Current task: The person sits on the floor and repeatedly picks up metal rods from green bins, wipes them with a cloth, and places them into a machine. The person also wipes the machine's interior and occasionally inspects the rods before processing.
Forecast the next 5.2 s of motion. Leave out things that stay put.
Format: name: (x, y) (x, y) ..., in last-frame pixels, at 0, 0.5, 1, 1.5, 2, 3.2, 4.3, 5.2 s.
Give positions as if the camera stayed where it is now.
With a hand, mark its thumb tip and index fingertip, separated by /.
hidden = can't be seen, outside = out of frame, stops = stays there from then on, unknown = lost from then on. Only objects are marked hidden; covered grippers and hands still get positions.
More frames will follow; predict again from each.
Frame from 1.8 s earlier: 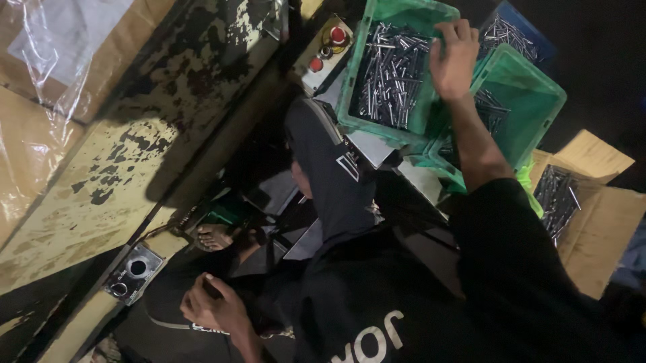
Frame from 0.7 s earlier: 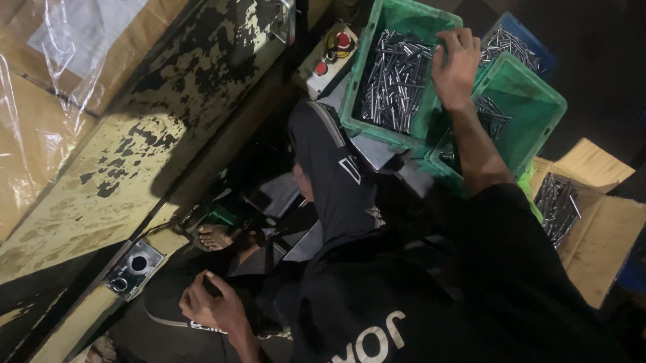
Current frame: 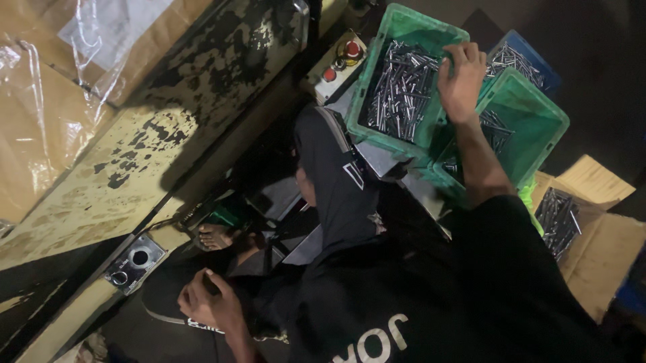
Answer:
sliding machine door with plastic-covered cardboard: (116, 91) (116, 91) (116, 91) (116, 91) (86, 42) outside outside outside
shiny metal rod: hidden hidden hidden hidden hidden (513, 154) (260, 189) (88, 39)
left hand: (208, 272)/(201, 272) (211, 273)/(205, 272) (215, 275)/(210, 272) (266, 184)/(254, 172) (340, 62)/(308, 34) (228, 166)/(204, 140) (252, 231)/(235, 222) (150, 248)/(109, 246)
right hand: (446, 61)/(447, 48) (450, 61)/(451, 50) (458, 77)/(466, 60) (463, 173)/(471, 166) (457, 169)/(466, 168) (522, 150)/(522, 141) (270, 171)/(263, 138) (88, 28)/(85, 46)

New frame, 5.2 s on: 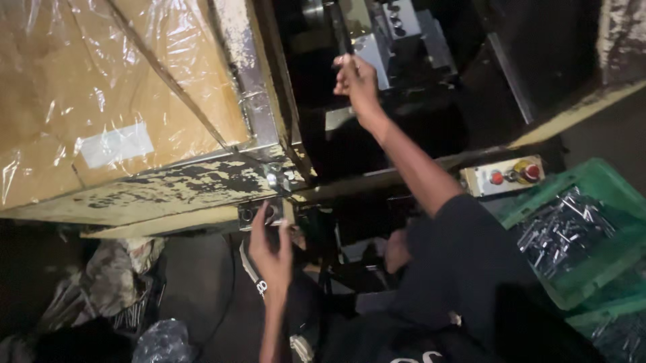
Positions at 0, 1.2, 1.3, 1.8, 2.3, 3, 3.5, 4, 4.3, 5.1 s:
shiny metal rod: (340, 63) (317, 8) (315, 3) (314, 8) hidden hidden hidden hidden hidden hidden
shiny metal rod: hidden (324, 15) (321, 17) hidden hidden hidden hidden hidden hidden (350, 103)
left hand: (286, 223)/(264, 204) (270, 260)/(247, 248) (271, 258)/(250, 246) (269, 258)/(253, 249) (270, 258)/(255, 250) (235, 227)/(222, 218) (219, 231)/(221, 217) (227, 218)/(218, 225) (231, 218)/(222, 214) (285, 208)/(269, 192)
right hand: (346, 57)/(335, 65) outside outside outside/(313, 7) outside (289, 17)/(288, 3) (300, 10)/outside (306, 23)/(312, 4) (306, 24)/(313, 6) (342, 97)/(344, 84)

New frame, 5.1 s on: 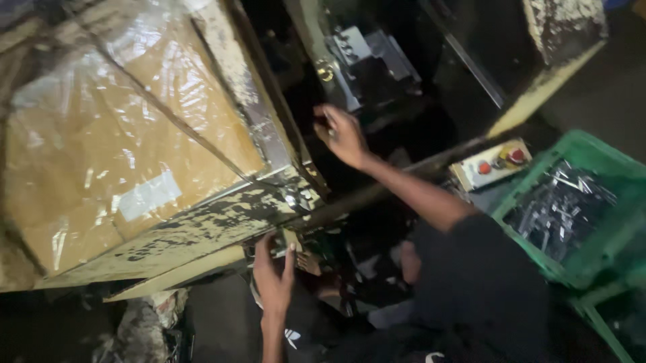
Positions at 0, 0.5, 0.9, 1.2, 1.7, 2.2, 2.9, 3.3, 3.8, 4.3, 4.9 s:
sliding machine door with plastic-covered cardboard: (136, 161) (253, 218) (280, 194) (324, 171) (393, 141) (366, 125) (470, 207) stops
shiny metal rod: (329, 130) hidden hidden hidden hidden hidden (488, 168) (388, 208) (370, 248) (519, 281) outside
left hand: (290, 243)/(272, 231) (340, 262)/(277, 231) (355, 266)/(292, 225) (402, 260)/(344, 205) (482, 233)/(436, 155) (506, 210)/(472, 127) (355, 273)/(354, 264) (355, 276)/(344, 262) (355, 275)/(346, 263) (360, 277)/(352, 267) (366, 277)/(365, 265)
right hand: (320, 126)/(319, 115) (510, 171)/(504, 162) (497, 189)/(488, 174) (492, 188)/(487, 178) (491, 182)/(487, 178) (486, 183)/(493, 178) (477, 172)/(474, 164) (399, 213)/(388, 206) (375, 252)/(370, 246) (514, 282)/(513, 271) outside

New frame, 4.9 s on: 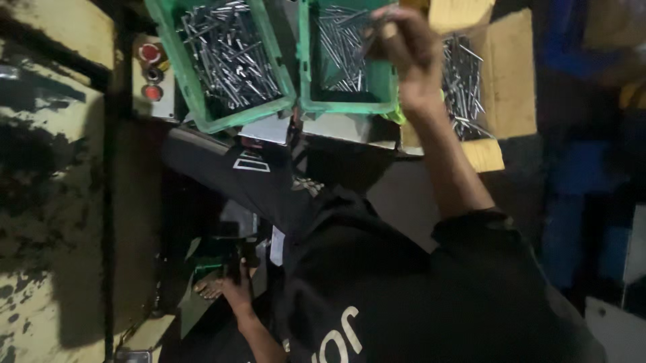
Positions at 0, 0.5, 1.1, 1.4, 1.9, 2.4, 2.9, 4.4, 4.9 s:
shiny metal rod: (378, 28) (440, 54) (377, 74) (367, 89) (369, 95) (376, 103) hidden hidden hidden
left hand: (243, 260)/(233, 253) (242, 258)/(237, 253) (242, 258)/(238, 257) (245, 258)/(238, 256) (248, 260)/(240, 255) (249, 260)/(242, 257) (247, 260)/(237, 255) (246, 270)/(235, 263) (253, 269)/(243, 260)
right hand: (386, 27)/(376, 17) (429, 52)/(423, 40) (399, 74)/(384, 65) (381, 82)/(371, 83) (385, 97)/(373, 83) (388, 103)/(371, 83) (428, 44)/(426, 43) unknown

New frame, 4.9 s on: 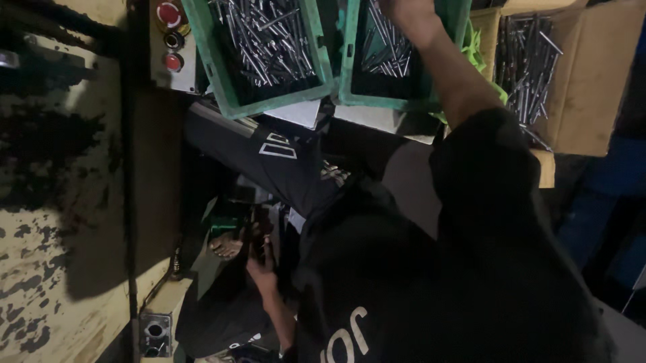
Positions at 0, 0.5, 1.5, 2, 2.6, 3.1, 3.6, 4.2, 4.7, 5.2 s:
sliding machine door with plastic-covered cardboard: (63, 187) (63, 187) outside outside outside outside stops
shiny metal rod: hidden hidden (240, 196) (201, 219) (128, 219) outside outside outside outside hidden
left hand: (265, 242)/(255, 231) (212, 210)/(199, 199) (112, 92)/(58, 73) (95, 271)/(64, 264) (85, 334)/(63, 332) (122, 362)/outside outside (138, 361)/outside outside outside

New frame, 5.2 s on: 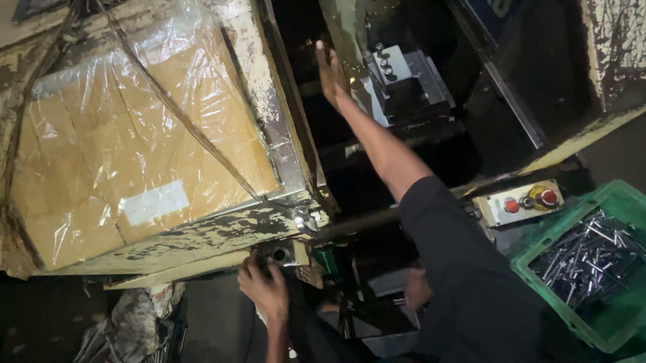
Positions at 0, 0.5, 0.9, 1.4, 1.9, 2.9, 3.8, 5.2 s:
sliding machine door with plastic-covered cardboard: (141, 156) (141, 156) (141, 156) (141, 156) (175, 169) (295, 155) (328, 113) (328, 113)
left hand: (270, 262)/(254, 252) (259, 256)/(251, 261) (254, 250)/(258, 255) (265, 257)/(253, 255) (361, 260)/(308, 229) (496, 270)/(429, 193) (427, 272)/(432, 256) (373, 296)/(369, 290)
right hand: (317, 47)/(327, 48) (316, 73)/(319, 48) (312, 69)/(315, 50) (311, 69)/(315, 56) (410, 184)/(412, 177) (534, 222)/(526, 208) (517, 213)/(514, 207) outside

